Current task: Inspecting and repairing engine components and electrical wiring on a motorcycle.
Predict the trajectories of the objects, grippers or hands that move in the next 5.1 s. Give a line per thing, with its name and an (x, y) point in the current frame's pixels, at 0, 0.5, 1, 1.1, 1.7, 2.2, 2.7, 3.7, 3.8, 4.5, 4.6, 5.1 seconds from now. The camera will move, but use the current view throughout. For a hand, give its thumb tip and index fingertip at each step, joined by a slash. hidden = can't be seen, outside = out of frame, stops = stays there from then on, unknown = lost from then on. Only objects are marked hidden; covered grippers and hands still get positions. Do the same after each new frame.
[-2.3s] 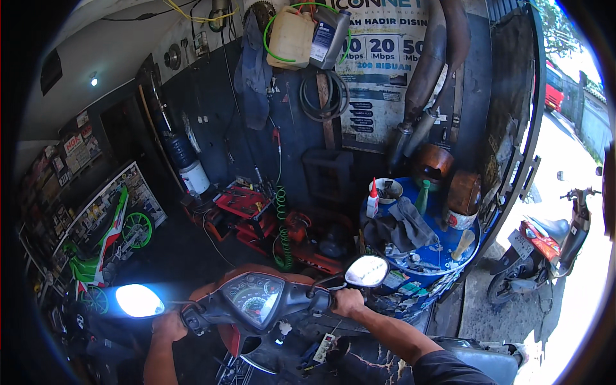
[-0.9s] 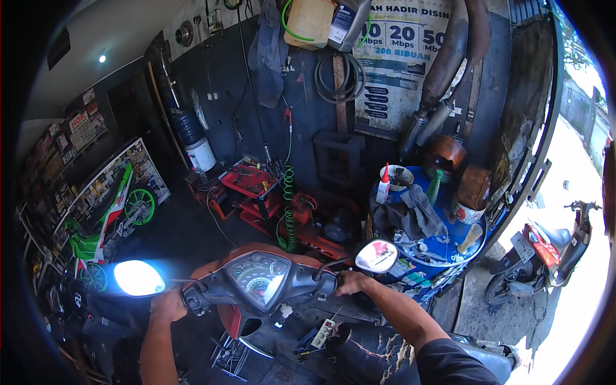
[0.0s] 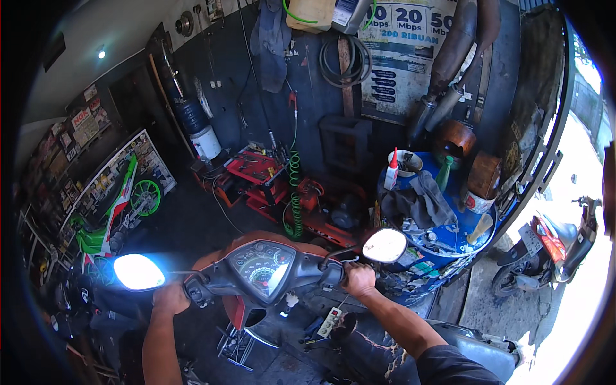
right hand: (346, 280)/(347, 270) (343, 287)/(344, 283) (345, 284)/(348, 275) (343, 281)/(348, 272) (347, 279)/(348, 268) (344, 287)/(345, 283) (344, 288)/(342, 283) (347, 279)/(348, 269) (347, 280)/(348, 269) (345, 286)/(345, 282) (345, 285)/(348, 280) (345, 281)/(347, 271)

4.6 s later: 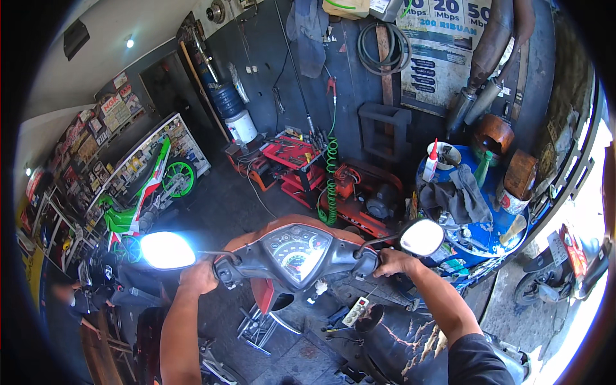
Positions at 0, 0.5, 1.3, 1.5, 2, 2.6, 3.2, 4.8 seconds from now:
right hand: (377, 276)/(380, 270) (377, 272)/(381, 262) (377, 270)/(381, 262) (377, 270)/(381, 262) (378, 271)/(382, 263) (379, 271)/(380, 260) (375, 275)/(380, 266) (372, 268)/(372, 255)

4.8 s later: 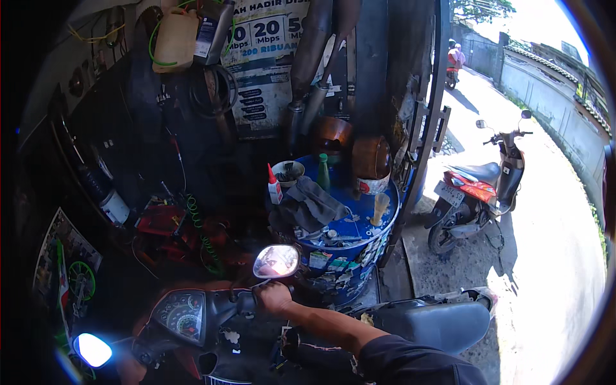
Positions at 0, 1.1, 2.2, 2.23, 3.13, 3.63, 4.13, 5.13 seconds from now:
left hand: (139, 360)/(130, 347) (144, 362)/(133, 347) (137, 363)/(125, 348) (140, 361)/(128, 347) (141, 361)/(131, 347) (121, 363)/(122, 370) (122, 361)/(117, 364) (145, 359)/(132, 346)
right hand: (263, 301)/(257, 290) (263, 304)/(253, 293) (261, 304)/(258, 296) (262, 302)/(259, 294) (264, 308)/(261, 302) (262, 304)/(259, 294) (260, 300)/(259, 295) (264, 305)/(255, 289)

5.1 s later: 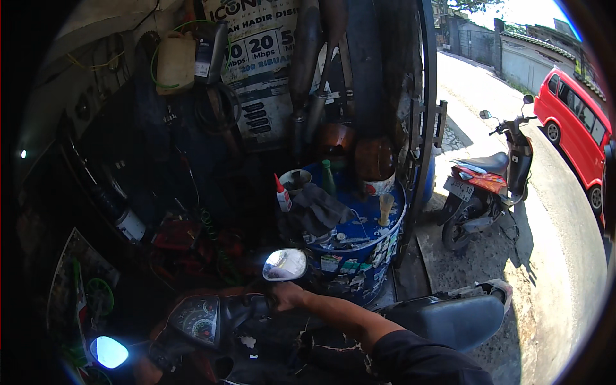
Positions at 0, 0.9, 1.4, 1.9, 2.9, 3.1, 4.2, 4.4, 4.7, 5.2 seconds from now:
left hand: (162, 367)/(149, 355) (158, 350)/(139, 335) (154, 348)/(134, 341) (171, 362)/(142, 345) outside outside unknown
right hand: (277, 310)/(267, 296) outside outside/(435, 383) outside outside unknown

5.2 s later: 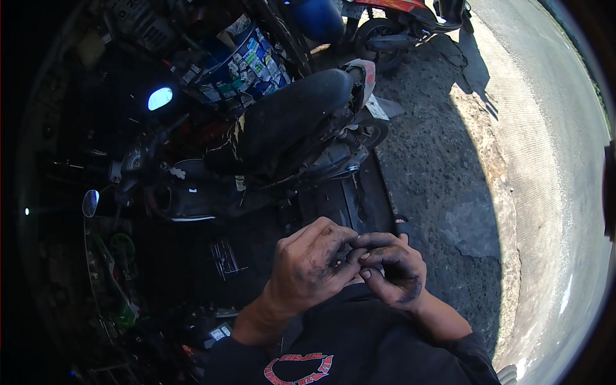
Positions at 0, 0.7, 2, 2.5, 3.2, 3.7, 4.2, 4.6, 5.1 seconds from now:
left hand: (361, 252)/(357, 237) (376, 232)/(372, 226) (358, 230)/(360, 222) (369, 228)/(364, 219) (369, 225)/(366, 210) (369, 219)/(365, 209) (381, 210)/(378, 203) (363, 177)/(364, 179) (373, 155)/(371, 153)
right hand: (365, 271)/(363, 260) (383, 265)/(387, 260) (377, 249)/(394, 230) (386, 246)/(404, 227) (385, 242)/(394, 221) (390, 233)/(400, 215) (401, 226)/(403, 218) (428, 172)/(428, 160) (438, 142)/(436, 140)

